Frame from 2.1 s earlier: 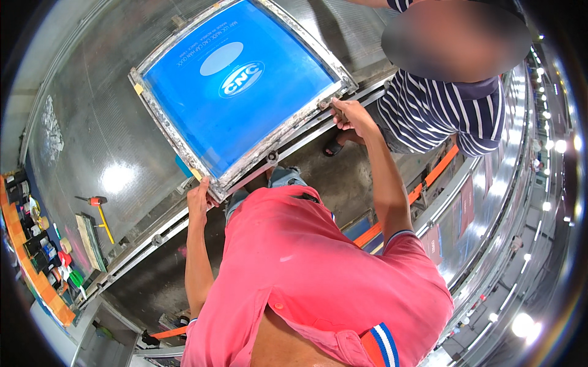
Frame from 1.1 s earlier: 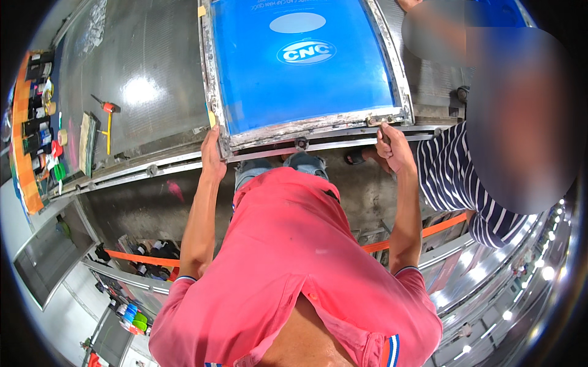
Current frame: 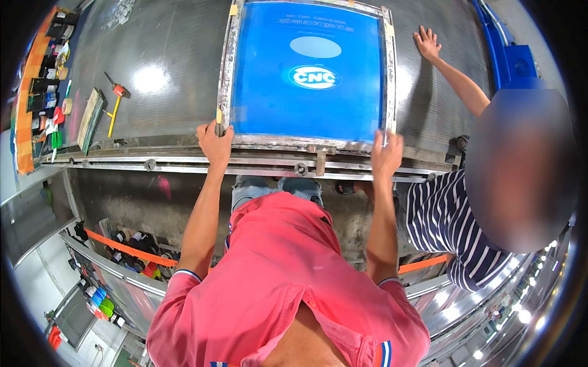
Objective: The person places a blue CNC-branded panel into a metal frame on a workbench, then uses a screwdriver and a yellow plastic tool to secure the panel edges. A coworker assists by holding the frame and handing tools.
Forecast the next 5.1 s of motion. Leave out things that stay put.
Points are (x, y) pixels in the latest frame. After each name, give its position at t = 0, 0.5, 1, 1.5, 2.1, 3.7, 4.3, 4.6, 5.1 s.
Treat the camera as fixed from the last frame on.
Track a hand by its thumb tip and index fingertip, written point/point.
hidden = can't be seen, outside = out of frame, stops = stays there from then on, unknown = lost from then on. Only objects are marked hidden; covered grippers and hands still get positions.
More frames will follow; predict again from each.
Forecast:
yellow T-handle socket wrench: (112, 116) (112, 116) (112, 116) (112, 116) (112, 116) (125, 109) (98, 112) (96, 116) (144, 178)
left hand: (231, 127)/(217, 120) (232, 120)/(220, 108) (228, 123)/(218, 109) (229, 122)/(217, 110) (228, 124)/(217, 111) (128, 112)/(122, 107) (101, 108)/(101, 108) (101, 120)/(101, 116) (161, 173)/(161, 162)
right hand: (375, 133)/(386, 132) (385, 119)/(398, 115) (383, 120)/(398, 116) (385, 121)/(398, 117) (386, 122)/(399, 117) (315, 184)/(325, 179) (281, 171)/(288, 162) (299, 178)/(302, 172) (290, 205)/(295, 189)

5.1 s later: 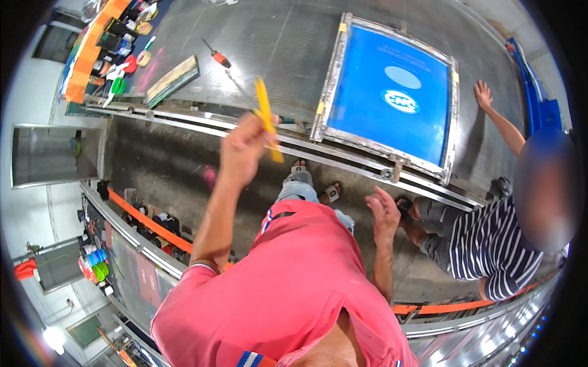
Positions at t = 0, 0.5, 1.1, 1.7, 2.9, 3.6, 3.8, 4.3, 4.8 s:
yellow T-handle socket wrench: (268, 121) (418, 209) (447, 224) (478, 186) (478, 139) (492, 136) (496, 140) (472, 157) (488, 161)
left hand: (270, 132)/(273, 122) (363, 231)/(382, 224) (374, 162)/(379, 157) (380, 162)/(384, 153) (395, 183)/(397, 158) stops
right hand: (371, 201)/(375, 189) (381, 206)/(383, 197) (434, 238)/(433, 233) (454, 205)/(451, 201) (449, 171)/(457, 157) (443, 167)/(447, 158) (439, 160)/(441, 147) (439, 151)/(445, 139) (449, 158)/(454, 137)

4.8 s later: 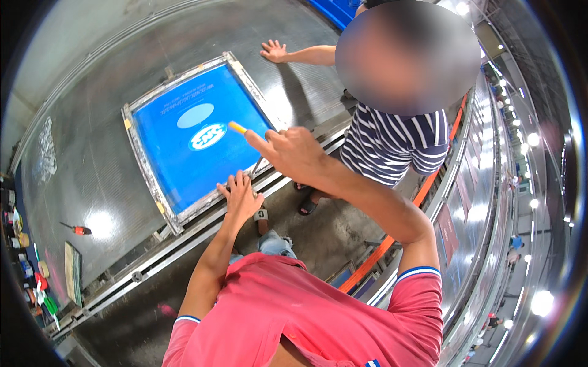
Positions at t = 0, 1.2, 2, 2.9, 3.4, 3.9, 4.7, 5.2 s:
yellow T-handle socket wrench: (262, 149) (258, 149) (264, 152) (258, 161) (268, 153) (247, 185) (237, 168) (237, 161)
left hand: (260, 196)/(245, 178) (262, 192)/(248, 176) (263, 194)/(249, 177) (243, 187)/(237, 180) (244, 185)/(237, 177) (244, 188)/(238, 181) stops
right hand: (267, 151)/(253, 133) (263, 154)/(260, 146) (263, 154)/(267, 149) (257, 140)/(273, 143) (267, 138)/(281, 142) (244, 188)/(234, 188) (229, 163)/(241, 151) (237, 168)/(241, 159)

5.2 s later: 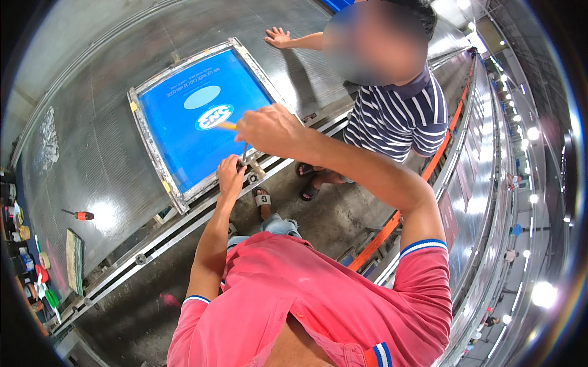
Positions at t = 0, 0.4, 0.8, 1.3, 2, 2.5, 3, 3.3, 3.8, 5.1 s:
yellow T-handle socket wrench: (244, 134) (244, 136) (248, 122) (238, 154) (233, 139) (240, 140) (237, 142) (253, 140) (245, 152) (288, 161)
left hand: (245, 168)/(239, 160) (250, 167)/(242, 161) (249, 168)/(242, 161) (238, 171)/(233, 162) (240, 168)/(233, 159) (257, 169)/(227, 154) (265, 171)/(229, 154) (265, 170)/(230, 154) (262, 174)/(231, 156) (181, 192)/(163, 203)
right hand: (244, 140)/(248, 132) (255, 140)/(242, 130) (246, 135)/(232, 118) (237, 143)/(240, 136) (236, 146)/(232, 140) (239, 136)/(237, 133) (242, 141)/(238, 148) (249, 131)/(246, 135) (250, 146)/(246, 141) (294, 164)/(293, 173)

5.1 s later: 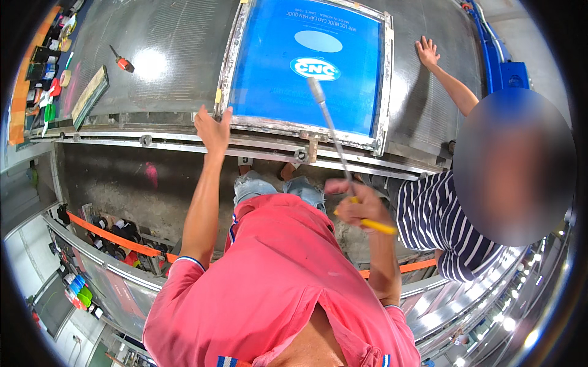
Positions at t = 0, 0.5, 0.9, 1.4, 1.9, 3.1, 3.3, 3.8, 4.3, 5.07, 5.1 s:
blue CNC printing screen in metal frame: (310, 68) (310, 68) (310, 68) (304, 70) (289, 62) (309, 70) (312, 70) (312, 71) (315, 67) stops
yellow T-handle socket wrench: (349, 183) (383, 119) (384, 130) (383, 122) (332, 97) (387, 112) (390, 114) (392, 116) (392, 117) (415, 120) (418, 124)
left hand: (231, 110)/(207, 106) (287, 104)/(274, 81) (313, 111)/(300, 78) (228, 112)/(217, 128) (214, 81)/(216, 70) (228, 110)/(213, 99) (231, 99)/(218, 87) (230, 102)/(218, 88) (210, 166)/(207, 172) (304, 148)/(301, 125) (306, 149)/(303, 125)
right hand: (353, 193)/(343, 196) (374, 123)/(383, 131) (380, 127)/(386, 133) (376, 123)/(382, 132) (340, 132)/(336, 121) (380, 106)/(389, 112) (382, 108)/(390, 113) (384, 110)/(391, 117) (386, 111)/(392, 118) (420, 132)/(414, 117) (422, 137)/(416, 121)

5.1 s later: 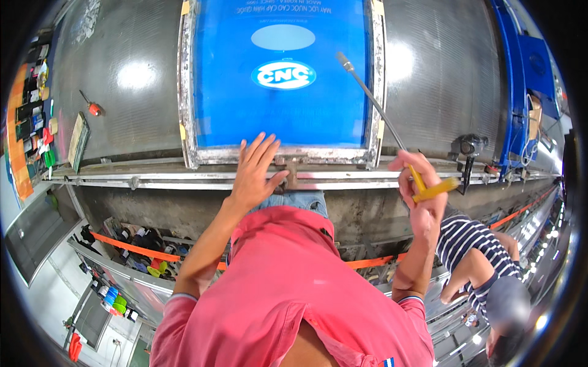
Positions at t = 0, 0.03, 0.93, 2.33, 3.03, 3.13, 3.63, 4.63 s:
yellow T-handle socket wrench: (404, 152) (407, 160) (347, 197) hidden (338, 212) (335, 214) (337, 202) (316, 204)
left hand: (281, 172)/(274, 147) (284, 173)/(277, 145) (289, 160)/(287, 139) (355, 187)/(363, 161) (175, 114)/(175, 81) (149, 131)/(154, 113) (193, 145)/(205, 134) (388, 155)/(368, 134)
right hand: (409, 173)/(403, 146) (410, 181)/(405, 155) (344, 203)/(352, 201) (325, 232)/(320, 230) (328, 212)/(325, 217) (329, 210)/(325, 215) (320, 200)/(322, 206) (296, 200)/(292, 196)

